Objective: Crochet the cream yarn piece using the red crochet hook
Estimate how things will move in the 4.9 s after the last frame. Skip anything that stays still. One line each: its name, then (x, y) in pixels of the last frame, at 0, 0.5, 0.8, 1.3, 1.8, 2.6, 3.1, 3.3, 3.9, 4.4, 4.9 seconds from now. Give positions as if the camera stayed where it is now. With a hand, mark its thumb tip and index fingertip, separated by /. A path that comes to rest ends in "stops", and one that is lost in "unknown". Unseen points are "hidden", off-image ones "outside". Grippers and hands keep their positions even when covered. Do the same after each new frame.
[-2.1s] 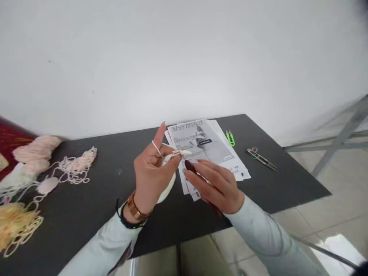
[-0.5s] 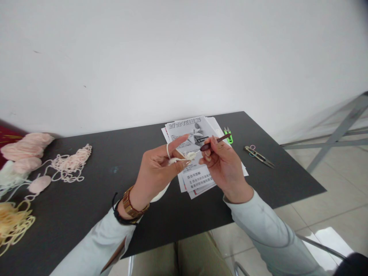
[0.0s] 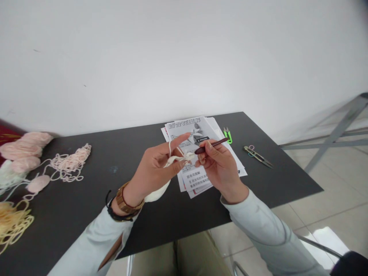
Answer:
red crochet hook: (209, 146) (204, 148) (204, 147) (206, 147) (212, 145) (210, 148) (212, 146) (212, 147) (207, 147) (212, 158) (212, 159)
cream crochet piece: (189, 159) (186, 166) (185, 163) (186, 161) (189, 160) (186, 161) (188, 160) (187, 160) (186, 151) (183, 147) (183, 150)
left hand: (188, 164)/(189, 136) (191, 163)/(195, 156) (190, 154)/(187, 159) (184, 151)/(177, 163) (189, 163)/(193, 146) (188, 157)/(188, 148) (186, 160)/(189, 148) (187, 158)/(188, 145) (187, 157)/(183, 134) (185, 152)/(172, 131) (181, 153)/(180, 132)
right hand: (205, 143)/(201, 145) (203, 144)/(199, 149) (204, 143)/(200, 147) (205, 142)/(201, 146) (208, 143)/(203, 147) (200, 148)/(199, 151) (204, 146)/(201, 148) (203, 147)/(201, 149) (204, 143)/(199, 144) (199, 157)/(198, 151) (202, 159)/(201, 155)

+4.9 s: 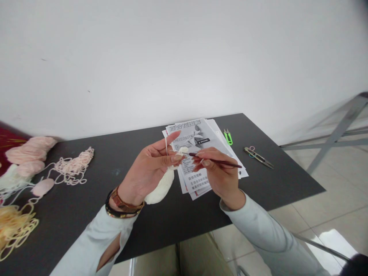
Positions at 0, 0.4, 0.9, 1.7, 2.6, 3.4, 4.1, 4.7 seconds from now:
red crochet hook: (212, 160) (213, 154) (217, 153) (219, 156) (214, 154) (215, 154) (215, 157) (216, 158)
cream crochet piece: (183, 152) (183, 156) (182, 164) (182, 176) (185, 154) (180, 162) (179, 177) (178, 183)
left hand: (182, 156)/(181, 135) (183, 160)/(182, 133) (183, 166)/(186, 140) (179, 181)/(193, 153) (188, 160)/(184, 165) (176, 168)/(188, 142) (172, 181)/(193, 154) (171, 187)/(194, 162)
right hand: (202, 161)/(201, 156) (208, 155)/(205, 151) (212, 153)/(209, 151) (215, 158)/(213, 159) (203, 152)/(201, 147) (208, 154)/(204, 151) (211, 159)/(208, 158) (212, 162)/(209, 162)

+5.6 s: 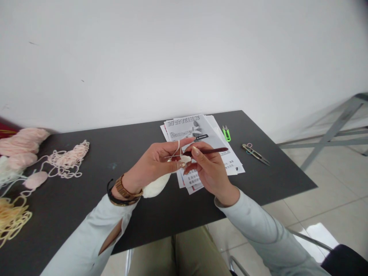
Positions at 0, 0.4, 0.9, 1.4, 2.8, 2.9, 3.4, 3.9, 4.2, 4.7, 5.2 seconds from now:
red crochet hook: (204, 152) (205, 151) (207, 154) (212, 152) (210, 155) (210, 155) (211, 157) (210, 155) (208, 155) (210, 146) (210, 144)
cream crochet piece: (185, 159) (185, 157) (187, 158) (188, 157) (185, 161) (185, 160) (188, 163) (186, 157) (186, 157) (190, 154) (189, 152)
left hand: (187, 164)/(194, 140) (188, 162)/(193, 139) (189, 155)/(189, 131) (184, 159)/(188, 137) (188, 160)/(187, 160) (187, 158)/(190, 141) (189, 165)/(189, 133) (192, 158)/(184, 129) (191, 158)/(182, 128) (189, 155)/(178, 126) (187, 154)/(175, 125)
right hand: (194, 149)/(190, 150) (187, 152)/(189, 150) (194, 153)/(196, 151) (197, 153)/(200, 150) (190, 159)/(195, 155) (192, 158)/(195, 154) (191, 161)/(195, 157) (192, 158)/(195, 154) (192, 157)/(195, 153) (203, 144)/(199, 142) (202, 141)/(200, 140)

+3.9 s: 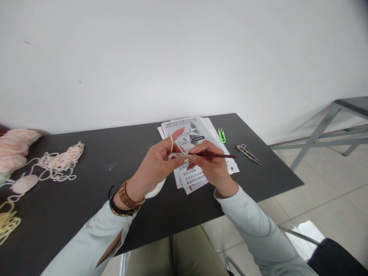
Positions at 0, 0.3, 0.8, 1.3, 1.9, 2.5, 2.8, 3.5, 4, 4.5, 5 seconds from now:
red crochet hook: (207, 155) (205, 155) (208, 146) (207, 145) (206, 159) (205, 145) (206, 145) (214, 146) (217, 150) (203, 171) (190, 184)
cream crochet piece: (185, 157) (185, 157) (189, 154) (187, 152) (185, 155) (187, 162) (187, 163) (187, 171) (186, 170) (180, 163) (178, 155)
left hand: (190, 158)/(182, 130) (190, 158)/(180, 130) (188, 155)/(177, 127) (185, 154)/(174, 127) (183, 153)/(183, 137) (184, 161)/(183, 136) (184, 163)/(183, 137) (183, 172)/(190, 148) (183, 171)/(191, 149) (184, 160)/(179, 142) (172, 153)/(171, 136)
right hand: (190, 158)/(194, 154) (190, 157)/(193, 153) (201, 144)/(197, 143) (199, 142)/(198, 141) (194, 158)/(193, 153) (205, 143)/(198, 145) (206, 141)/(200, 146) (210, 146)/(205, 151) (207, 154)/(202, 157) (189, 168)/(186, 171) (182, 176)/(176, 172)

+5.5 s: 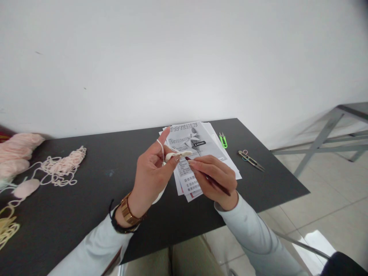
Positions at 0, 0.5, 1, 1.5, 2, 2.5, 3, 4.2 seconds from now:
red crochet hook: (205, 175) (208, 180) (209, 181) (206, 181) (208, 176) (202, 184) (223, 176) (209, 146)
left hand: (183, 156)/(173, 130) (184, 157)/(175, 131) (183, 158)/(177, 130) (182, 157)/(173, 125) (183, 157)/(174, 126) (184, 157)/(171, 126) (184, 157)/(176, 131) (186, 163)/(186, 139)
right hand: (196, 170)/(190, 165) (200, 180)/(191, 173) (200, 180)/(192, 174) (203, 182)/(190, 176) (204, 175)/(194, 173) (196, 181)/(188, 172) (206, 170)/(201, 167) (204, 142)/(200, 146)

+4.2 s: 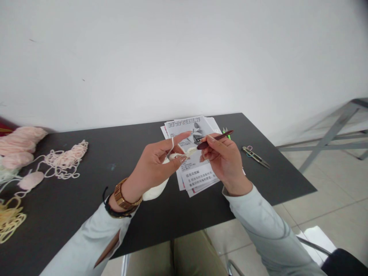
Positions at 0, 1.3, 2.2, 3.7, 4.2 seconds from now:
red crochet hook: (212, 140) (208, 142) (210, 143) (210, 145) (201, 169)
cream crochet piece: (189, 153) (185, 152) (182, 155) (185, 146) (181, 143)
left hand: (188, 158)/(188, 133) (184, 155)/(185, 134) (184, 153)/(180, 159) (187, 152)/(177, 123) (182, 147)/(175, 131)
right hand: (207, 137)/(202, 141) (202, 143)/(203, 142) (200, 145)/(202, 143) (205, 140)/(199, 141) (195, 167)/(187, 158)

